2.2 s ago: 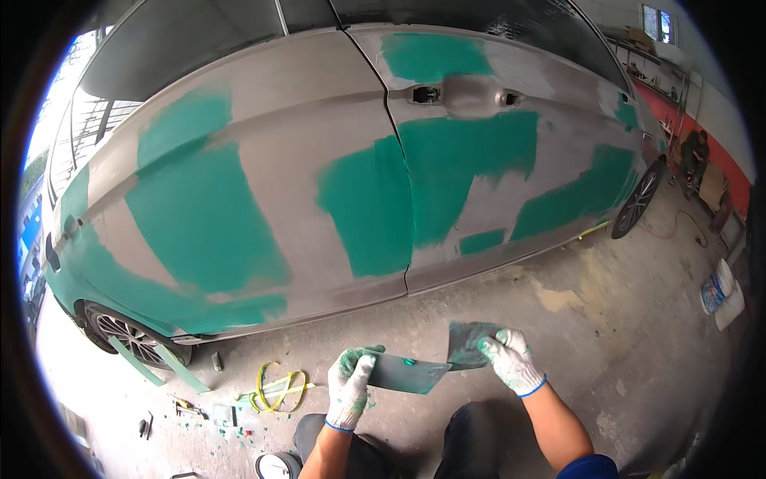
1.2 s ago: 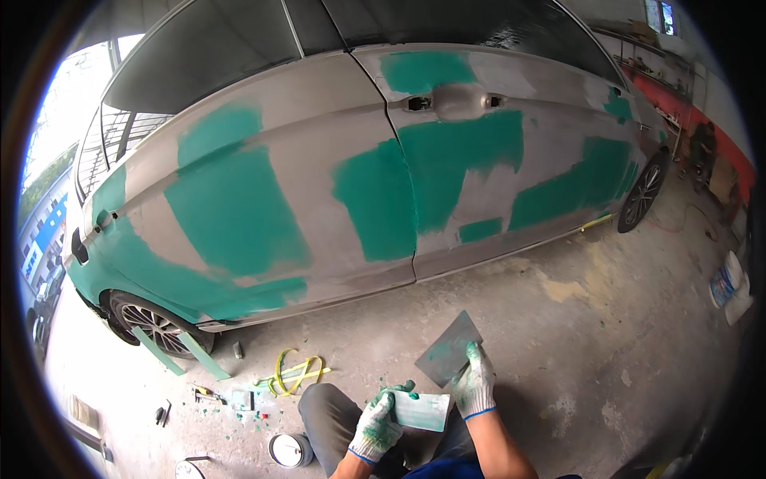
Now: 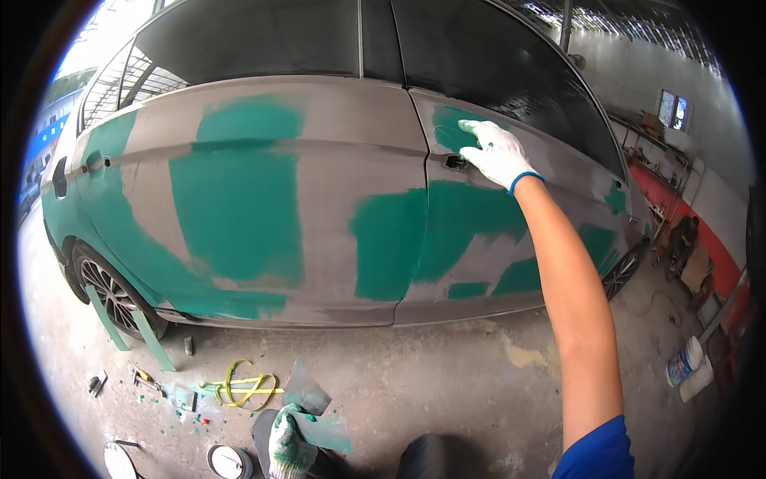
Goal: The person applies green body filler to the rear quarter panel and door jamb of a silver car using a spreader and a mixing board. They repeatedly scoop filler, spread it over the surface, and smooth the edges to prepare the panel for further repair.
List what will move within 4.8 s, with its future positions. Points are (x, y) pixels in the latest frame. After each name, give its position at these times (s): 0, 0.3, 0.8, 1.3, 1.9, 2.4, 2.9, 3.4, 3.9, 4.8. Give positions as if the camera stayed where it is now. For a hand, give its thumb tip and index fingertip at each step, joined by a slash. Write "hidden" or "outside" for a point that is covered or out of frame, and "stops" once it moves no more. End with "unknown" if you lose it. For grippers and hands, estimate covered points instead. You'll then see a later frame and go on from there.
narrow metal blade with green filler lumps: (323, 432) (318, 434) (296, 440) (314, 451) (330, 472) (334, 459) outside outside outside outside
wide metal filler spreader: (305, 390) (301, 393) (274, 399) (292, 403) (319, 416) (345, 407) (427, 472) outside hidden outside
silver front car door with green patches: (509, 216) (501, 218) (507, 229) (552, 274) (684, 363) (681, 385) (681, 407) stops
left hand: (284, 419)/(293, 410) (278, 422)/(285, 411) (257, 426)/(264, 417) (268, 428)/(278, 418) (290, 443)/(308, 426) (308, 422)/(328, 411) (376, 469)/(389, 466) outside outside outside
right hand: (466, 146)/(464, 127) (471, 142)/(466, 159) (512, 166)/(504, 184) (645, 273)/(628, 297) unknown

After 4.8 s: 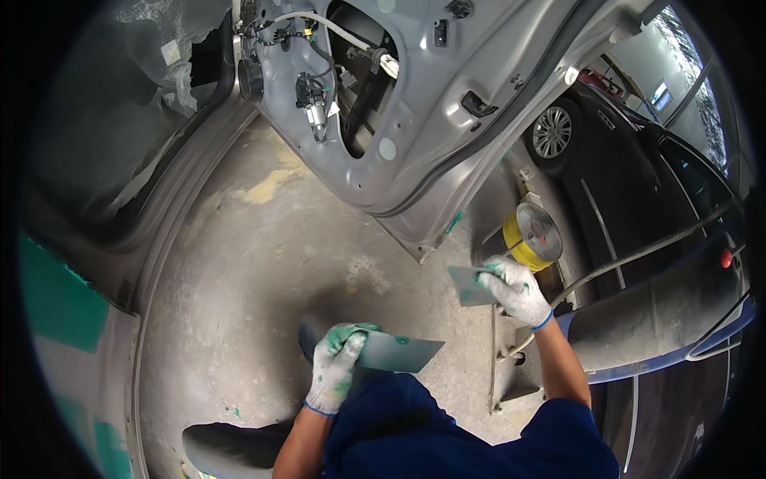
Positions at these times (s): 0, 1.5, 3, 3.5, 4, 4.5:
narrow metal blade with green filler lumps: (397, 352) (377, 321) (286, 342) (235, 342) (245, 353) (239, 359)
wide metal filler spreader: (475, 285) (449, 295) (265, 292) (211, 289) (221, 301) (214, 307)
silver front car door with green patches: (401, 84) (401, 84) (365, 95) (371, 88) stops
left hand: (363, 337)/(369, 331) (335, 303)/(340, 296) (249, 333)/(258, 321) (201, 331)/(216, 317) (211, 340)/(226, 324) (208, 345)/(223, 331)
right hand: (481, 282)/(481, 276) (457, 299)/(454, 293) (465, 183)/(508, 185) (465, 269)/(469, 269) (514, 187)/(496, 197) (459, 249)/(445, 257)

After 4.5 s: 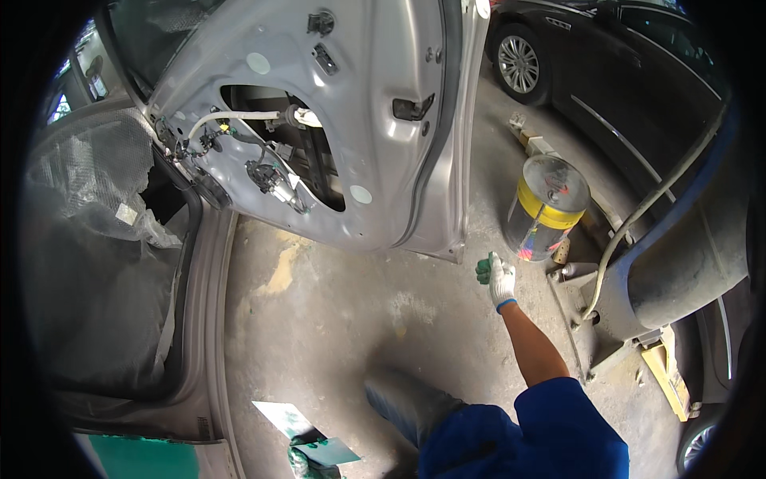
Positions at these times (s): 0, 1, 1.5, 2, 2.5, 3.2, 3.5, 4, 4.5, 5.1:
narrow metal blade with green filler lumps: (327, 453) (344, 471) outside outside outside (238, 434) (219, 420) stops
wide metal filler spreader: (286, 420) (286, 438) (239, 430) (185, 406) (113, 405) (107, 408) (108, 406) (117, 413) (132, 415) (143, 417)
left hand: (295, 454)/(304, 434) outside/(306, 467) outside outside outside (233, 457)/(235, 450) (217, 444)/(219, 437) stops
right hand: (489, 249)/(479, 262) (303, 414)/(298, 421) (228, 416)/(230, 418) (174, 395)/(173, 395) (94, 399)/(96, 389) (87, 402)/(95, 389) (88, 401)/(94, 387) (97, 410)/(102, 395) (112, 413)/(118, 399) (122, 413)/(127, 400)

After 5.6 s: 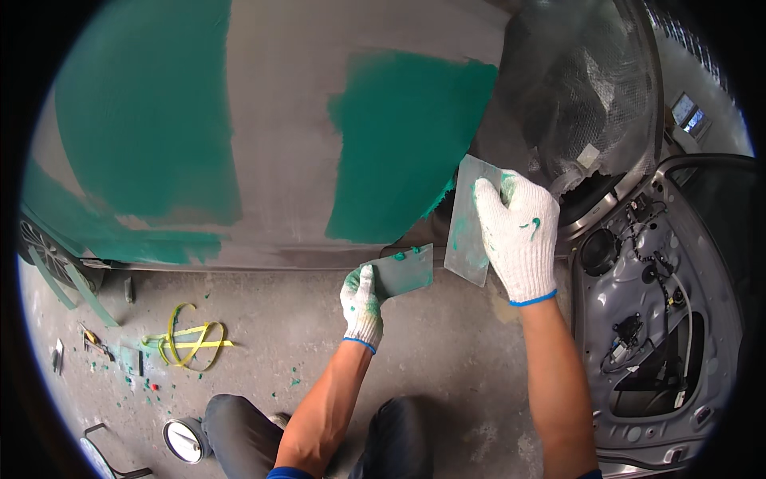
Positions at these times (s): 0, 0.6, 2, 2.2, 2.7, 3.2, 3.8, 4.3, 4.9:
narrow metal blade with green filler lumps: (401, 272) (399, 272) (395, 273) (396, 273) (398, 272) (393, 272) (396, 285) (386, 304) (300, 337)
wide metal filler spreader: (474, 220) (456, 238) (443, 251) (444, 255) (440, 254) (438, 264) (444, 318) (448, 349) (453, 228)
left hand: (366, 267)/(370, 266) (364, 268)/(368, 267) (361, 268)/(366, 269) (360, 268)/(365, 269) (362, 268)/(367, 269) (361, 267)/(366, 267) (360, 282)/(370, 279) (353, 299)/(363, 298) (267, 323)/(275, 330)
right hand: (485, 181)/(492, 196) (468, 203)/(478, 220) (457, 223)/(466, 237) (456, 225)/(464, 236) (451, 231)/(458, 242) (442, 238)/(447, 243) (447, 298)/(443, 295) (451, 329)/(449, 327) (461, 239)/(462, 230)

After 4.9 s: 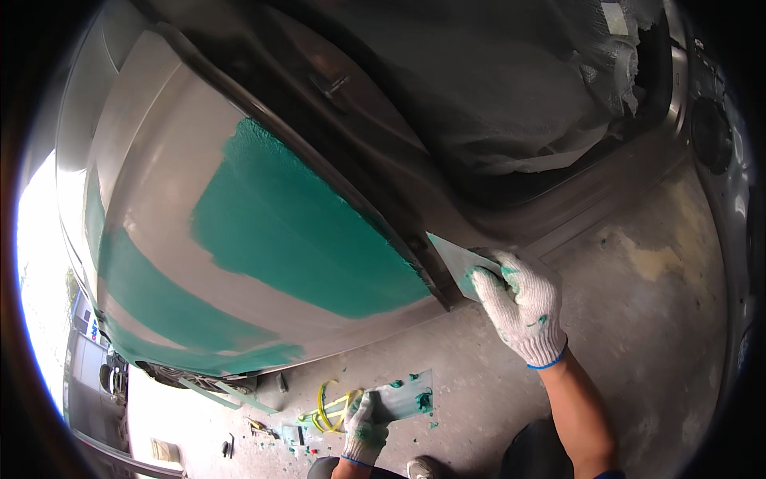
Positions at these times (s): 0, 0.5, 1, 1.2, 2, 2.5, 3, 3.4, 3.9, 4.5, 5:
narrow metal blade with green filler lumps: (401, 398) (397, 396) (398, 396) (397, 401) (389, 415) (385, 415) (378, 417) (378, 413) (403, 416) (325, 449) outside
wide metal filler spreader: (464, 263) (419, 250) (406, 236) (482, 258) (486, 369) (446, 333) (450, 338) (486, 361) (491, 377) (405, 473) outside
left hand: (364, 394)/(375, 397) (361, 392)/(368, 396) (362, 392)/(369, 395) (360, 393)/(370, 394) (367, 388)/(379, 380) (363, 392)/(376, 381) (364, 382)/(365, 398) (369, 381)/(368, 397) (381, 385)/(397, 387) (278, 441)/(283, 434) outside
right hand: (480, 273)/(481, 257) (430, 266)/(437, 246) (424, 249)/(430, 229) (495, 254)/(496, 253) (476, 344)/(468, 352) (441, 297)/(436, 309) (446, 308)/(446, 320) (485, 337)/(481, 347) (488, 352)/(475, 368) (414, 472)/(420, 468) outside

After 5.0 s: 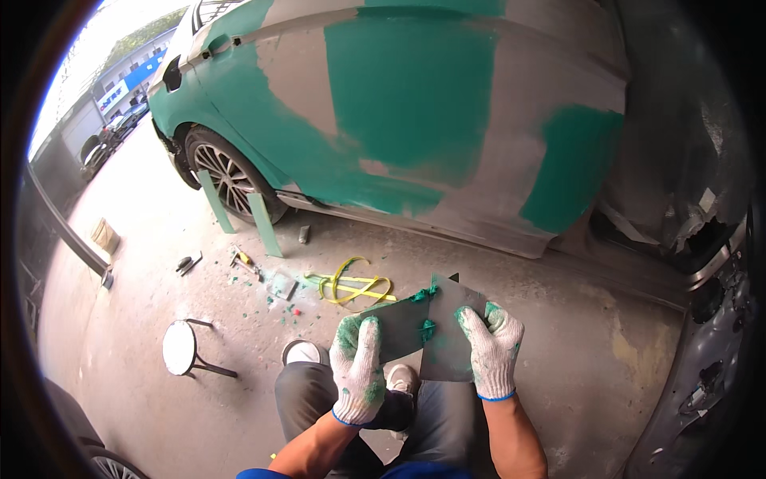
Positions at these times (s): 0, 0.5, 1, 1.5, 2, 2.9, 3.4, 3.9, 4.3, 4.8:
narrow metal blade with green filler lumps: (399, 328) (345, 361) (235, 284) (52, 167) (48, 223) (116, 172) (165, 213) (149, 219) (138, 231) (124, 263)
wide metal filler spreader: (454, 328) (376, 330) (256, 256) (101, 110) (104, 193) (130, 157) (176, 186) (158, 190) (151, 201) (141, 234)
silver rear car door with green patches: (419, 102) (419, 102) (419, 102) (419, 102) (419, 102) (419, 102) (402, 69) (407, 62) (414, 66) (506, 38)
left hand: (370, 326)/(375, 320) (334, 374)/(331, 360) (209, 270)/(217, 269) (42, 179)/(51, 178) (45, 213)/(53, 217) (111, 166)/(119, 170) (160, 199)/(166, 195) (147, 203)/(153, 201) (140, 209)/(145, 211) (132, 236)/(139, 243)
right hand: (463, 311)/(466, 326) (388, 318)/(386, 320) (263, 266)/(252, 249) (117, 86)/(108, 84) (115, 170)/(116, 177) (185, 71)/(184, 56) (201, 38)/(204, 51) (167, 57)/(170, 71) (117, 97)/(121, 113) (39, 184)/(47, 203)

